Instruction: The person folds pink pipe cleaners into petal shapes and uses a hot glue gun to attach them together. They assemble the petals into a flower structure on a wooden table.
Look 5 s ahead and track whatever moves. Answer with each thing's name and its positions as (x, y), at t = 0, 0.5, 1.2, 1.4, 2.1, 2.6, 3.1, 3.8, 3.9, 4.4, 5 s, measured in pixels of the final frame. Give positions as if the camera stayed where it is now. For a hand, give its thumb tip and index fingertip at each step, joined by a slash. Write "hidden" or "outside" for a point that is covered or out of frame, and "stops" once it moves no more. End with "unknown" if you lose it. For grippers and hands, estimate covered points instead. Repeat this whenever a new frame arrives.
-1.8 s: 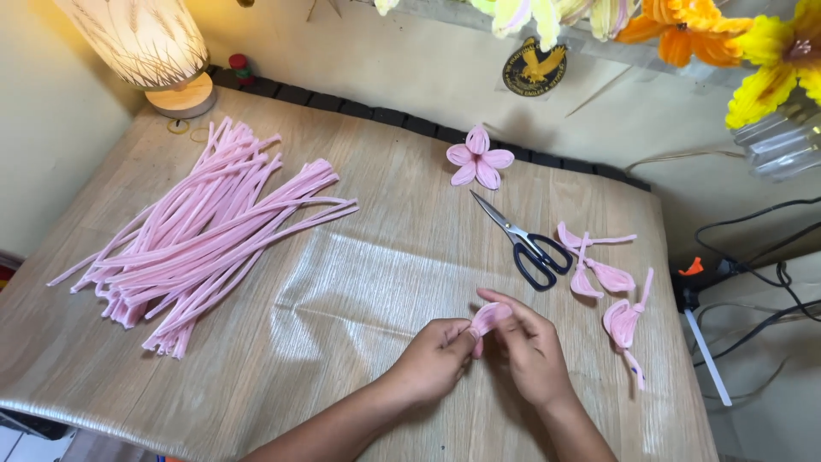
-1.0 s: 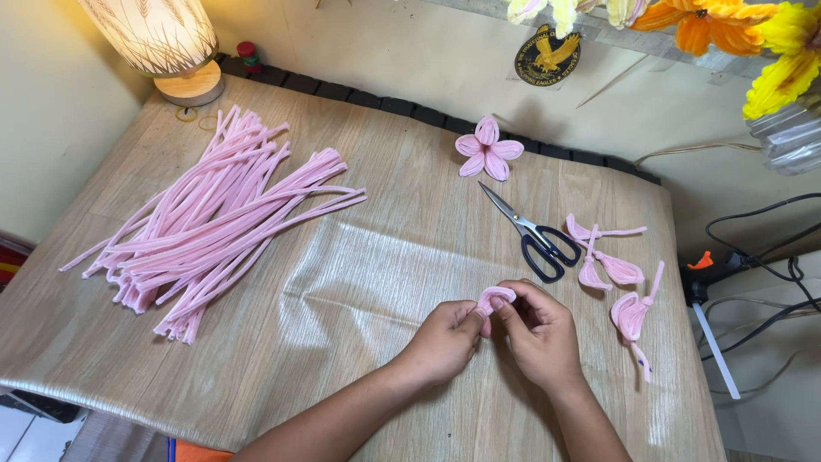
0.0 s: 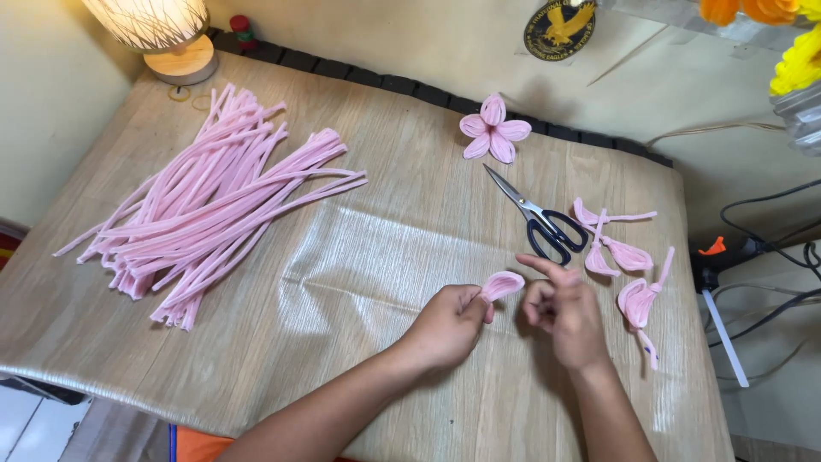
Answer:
pink pipe cleaner petal: (500, 285) (496, 296) (490, 288) (490, 286) (495, 286) (496, 287) (489, 285) (499, 291) (504, 298) (506, 293) (566, 265)
right hand: (569, 267)/(516, 260) (538, 261)/(508, 321) (553, 267)/(517, 264) (498, 283)/(497, 282) (500, 288)/(489, 282) (499, 288)/(490, 283) (493, 282)/(490, 288) (482, 296)/(471, 286) (484, 295)/(474, 290) (494, 297)/(483, 288) (565, 264)/(556, 262)

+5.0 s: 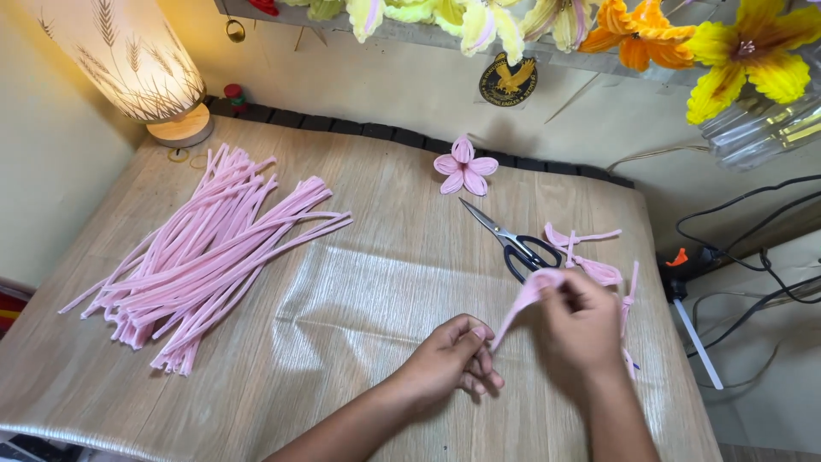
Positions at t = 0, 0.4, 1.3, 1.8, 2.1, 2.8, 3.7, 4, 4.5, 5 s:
pink pipe cleaner petal: (536, 286) (613, 269) (592, 274) stops
pink pipe cleaner petal: (608, 319) (608, 319) (617, 309) (623, 312) (529, 359) (501, 344) (498, 341) (497, 322) (497, 260) (524, 271)
black hot glue gun with orange trigger: (677, 271) (677, 271) (677, 271) (677, 271) (677, 271) (690, 264) (746, 255) (769, 278) (664, 318) (650, 338)
left hand: (481, 330)/(487, 350) (474, 331)/(479, 341) (463, 340)/(484, 344) (481, 345)/(489, 343) (505, 368)/(526, 363) (506, 367)/(502, 375) (503, 367)/(507, 371) (493, 343)/(508, 357) (498, 287)/(507, 297) (522, 295)/(530, 314)
right hand: (539, 286)/(531, 284) (629, 276)/(635, 255) (603, 305)/(608, 289) (623, 315)/(624, 300) (546, 358)/(540, 353) (660, 285)/(655, 264) (740, 277)/(743, 275) (738, 310)/(713, 277) (639, 338)/(623, 307) (625, 355)/(626, 332)

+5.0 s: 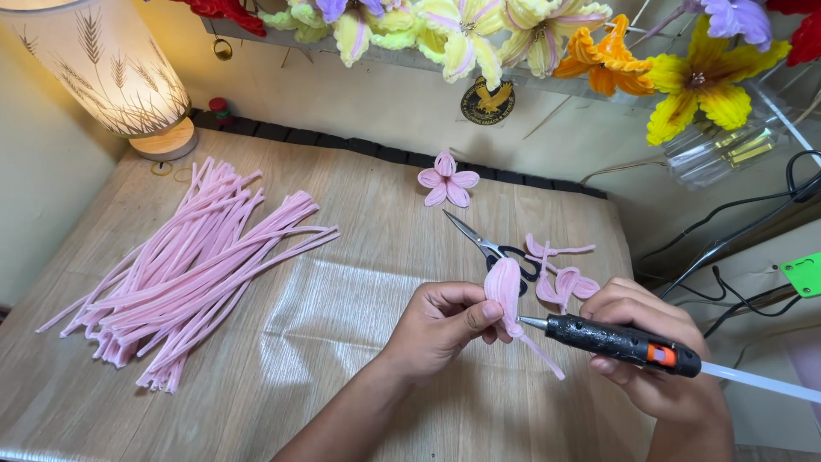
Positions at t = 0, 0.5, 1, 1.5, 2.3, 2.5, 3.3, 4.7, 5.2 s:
pink pipe cleaner petal: (502, 285) (505, 291) (508, 294) (509, 294) (512, 298) stops
black hot glue gun with orange trigger: (617, 344) (620, 349) (621, 351) (621, 352) (621, 356) (623, 356) (627, 355) (627, 362) (625, 362)
left hand: (500, 307)/(507, 324) (501, 312)/(505, 327) (504, 317)/(509, 329) (504, 317)/(507, 330) (507, 320)/(513, 333) stops
right hand: (593, 362)/(595, 339) (592, 367)/(596, 348) (593, 368)/(597, 352) (595, 370)/(601, 356) (593, 374)/(601, 362) (594, 374)/(603, 361) (600, 373)/(608, 361) (603, 380)/(612, 367) (599, 382)/(608, 368)

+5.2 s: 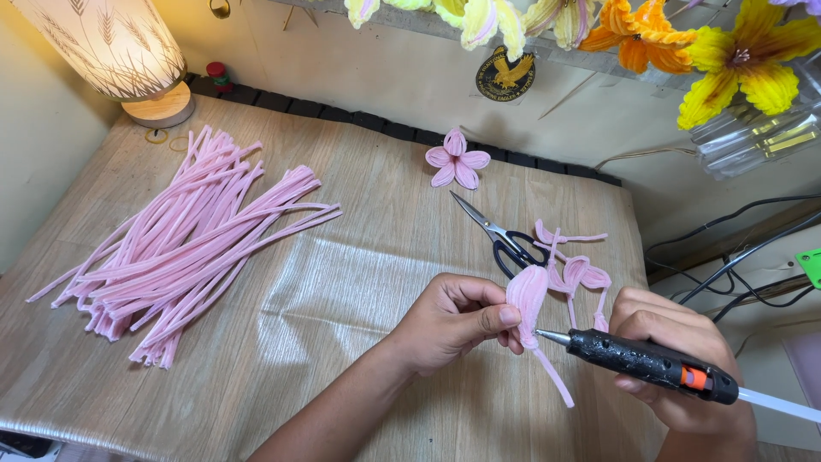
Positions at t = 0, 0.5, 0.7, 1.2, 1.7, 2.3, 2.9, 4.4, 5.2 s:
pink pipe cleaner petal: (527, 291) (530, 295) (532, 296) (515, 283) (493, 268) (489, 269) (488, 268) stops
pink pipe cleaner petal: hidden hidden hidden (610, 336) (610, 336) (610, 336) (611, 336) (518, 270) (515, 268)
black hot glue gun with orange trigger: (648, 363) (651, 361) (652, 360) (691, 280) (707, 255) (662, 305) (661, 279) stops
left hand: (518, 318)/(522, 329) (521, 320)/(528, 330) (521, 322)/(528, 332) (505, 310)/(510, 320) (490, 287)/(492, 300) (487, 285)/(490, 293) (488, 286)/(489, 294) (489, 286)/(493, 285) (486, 282)/(492, 287)
right hand: (616, 382)/(624, 367) (618, 381)/(623, 363) (618, 377)/(628, 362) (660, 291)/(660, 281) (717, 288)/(737, 268) (674, 293)/(651, 267) (594, 334)/(603, 337) (507, 297)/(508, 287) (505, 299)/(505, 294)

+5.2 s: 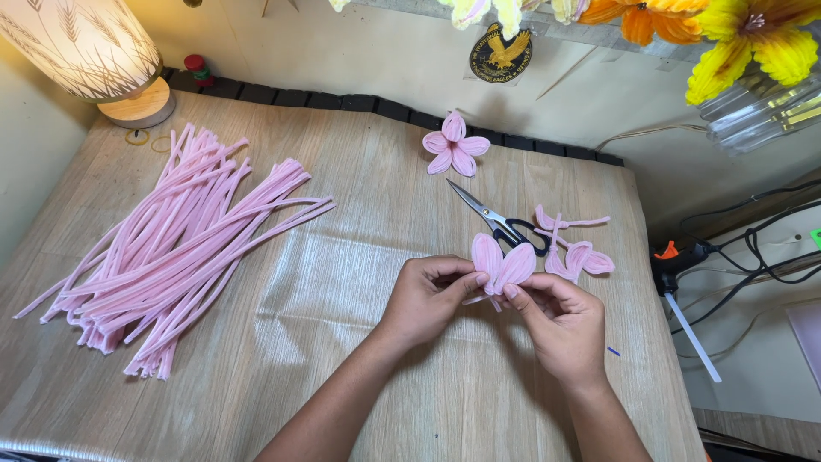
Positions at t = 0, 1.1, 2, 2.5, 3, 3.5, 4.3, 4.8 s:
pink pipe cleaner petal: (517, 264) (511, 262) (510, 259) (508, 254) (506, 253) stops
right hand: (508, 291)/(507, 286) (505, 289)/(508, 286) (503, 286)/(504, 280) (503, 283)/(502, 271) (503, 283)/(501, 269) (502, 277)/(498, 270) stops

